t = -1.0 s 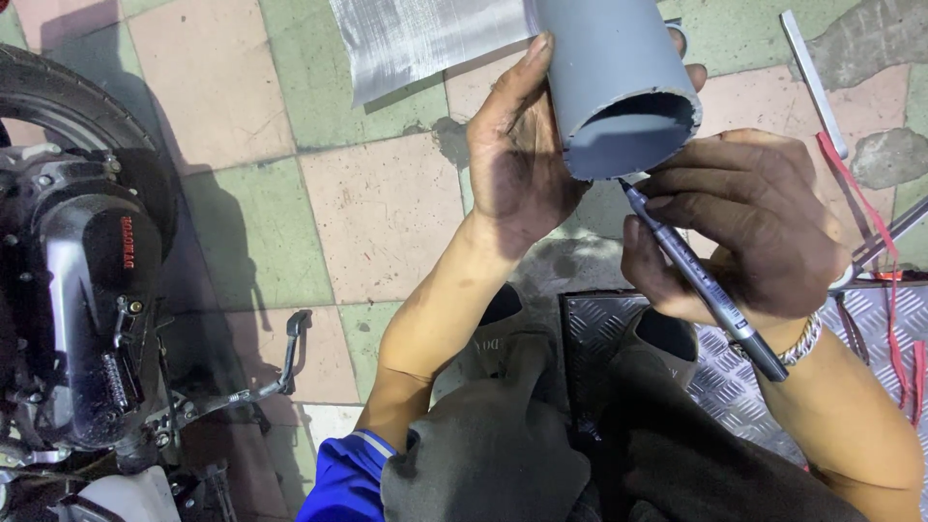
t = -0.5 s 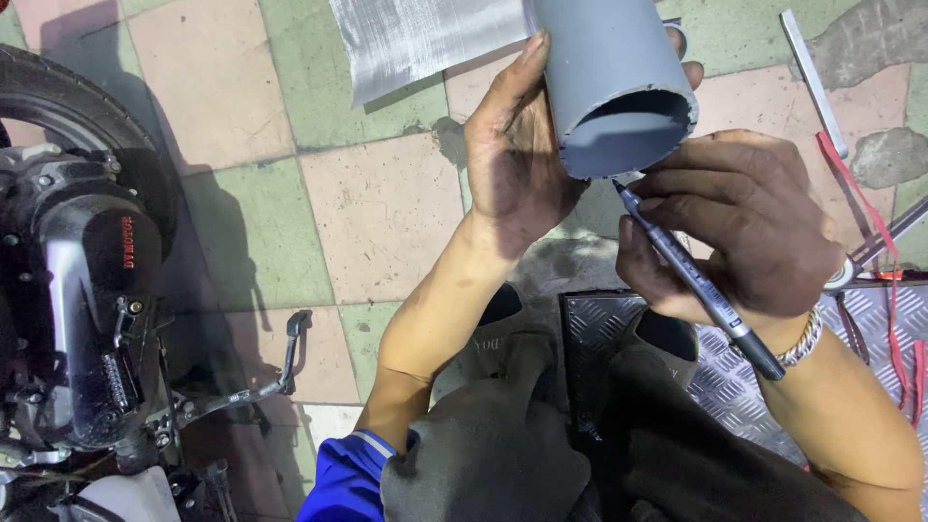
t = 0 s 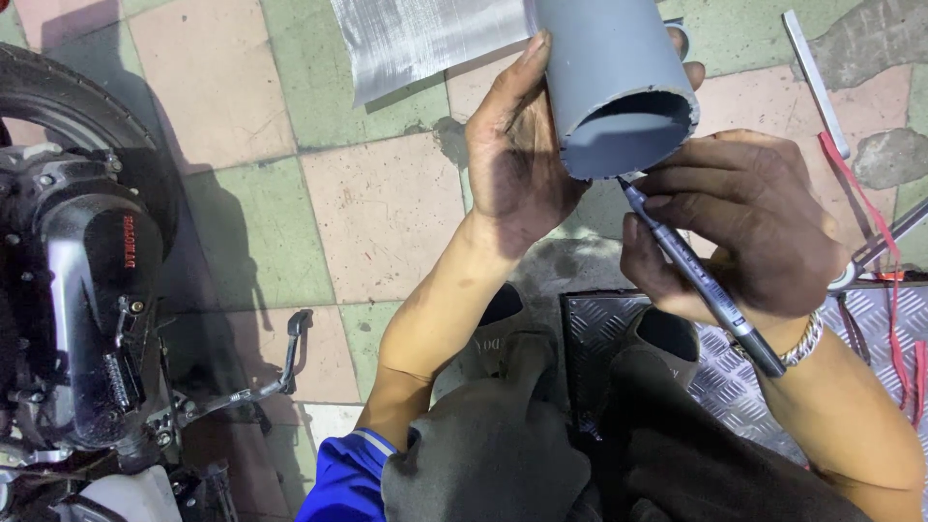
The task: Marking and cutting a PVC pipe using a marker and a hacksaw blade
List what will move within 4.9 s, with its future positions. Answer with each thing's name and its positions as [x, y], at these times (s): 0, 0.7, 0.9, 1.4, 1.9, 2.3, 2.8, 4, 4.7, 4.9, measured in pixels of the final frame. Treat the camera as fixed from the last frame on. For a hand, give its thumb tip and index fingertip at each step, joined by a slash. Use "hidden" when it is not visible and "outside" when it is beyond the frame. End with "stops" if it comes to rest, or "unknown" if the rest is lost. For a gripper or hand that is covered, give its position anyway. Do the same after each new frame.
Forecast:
gray PVC pipe: [616, 78] [603, 87] [612, 89] [615, 92] [622, 93] [629, 92] [630, 92] [623, 92] stops
black and silver marker: [702, 278] [766, 296] [759, 291] [710, 300] [686, 296] [687, 295] [679, 293] [700, 303] [703, 297] [700, 295]
left hand: [539, 39]/[639, 18] [522, 58]/[583, 22] [566, 56]/[608, 33] [552, 59]/[619, 36] [585, 40]/[639, 49] [583, 43]/[639, 18] [586, 42]/[635, 11] [582, 41]/[638, 33] [583, 42]/[638, 63] [583, 41]/[636, 60]
right hand: [627, 217]/[647, 205] [686, 223]/[738, 222] [681, 218]/[741, 216] [641, 236]/[669, 230] [623, 238]/[647, 225] [622, 234]/[646, 223] [614, 228]/[638, 219] [628, 233]/[660, 232] [635, 226]/[668, 222] [637, 227]/[666, 220]

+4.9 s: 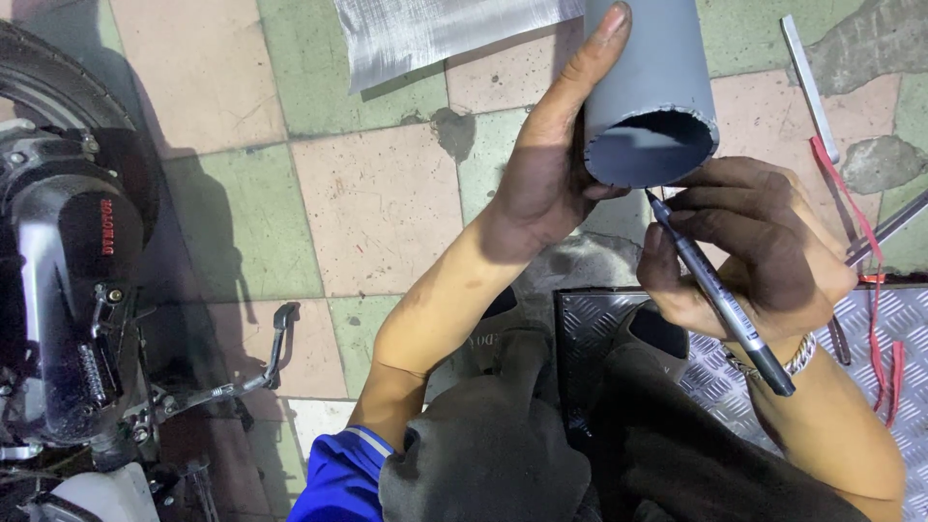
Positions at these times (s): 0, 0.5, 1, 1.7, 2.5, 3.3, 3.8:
gray PVC pipe: [647, 84] [646, 83] [647, 77] [658, 95] [663, 96] [650, 72] outside
black and silver marker: [719, 293] [788, 283] [798, 278] [766, 302] [764, 283] [801, 284] outside
left hand: [615, 29]/[663, 52] [613, 30]/[666, 49] [607, 39]/[655, 20] [652, 75]/[681, 84] [660, 75]/[675, 104] [610, 46]/[647, 28] outside
right hand: [657, 223]/[686, 217] [726, 205]/[776, 219] [746, 203]/[784, 214] [706, 221]/[742, 207] [695, 194]/[731, 191] [774, 241]/[809, 218] outside

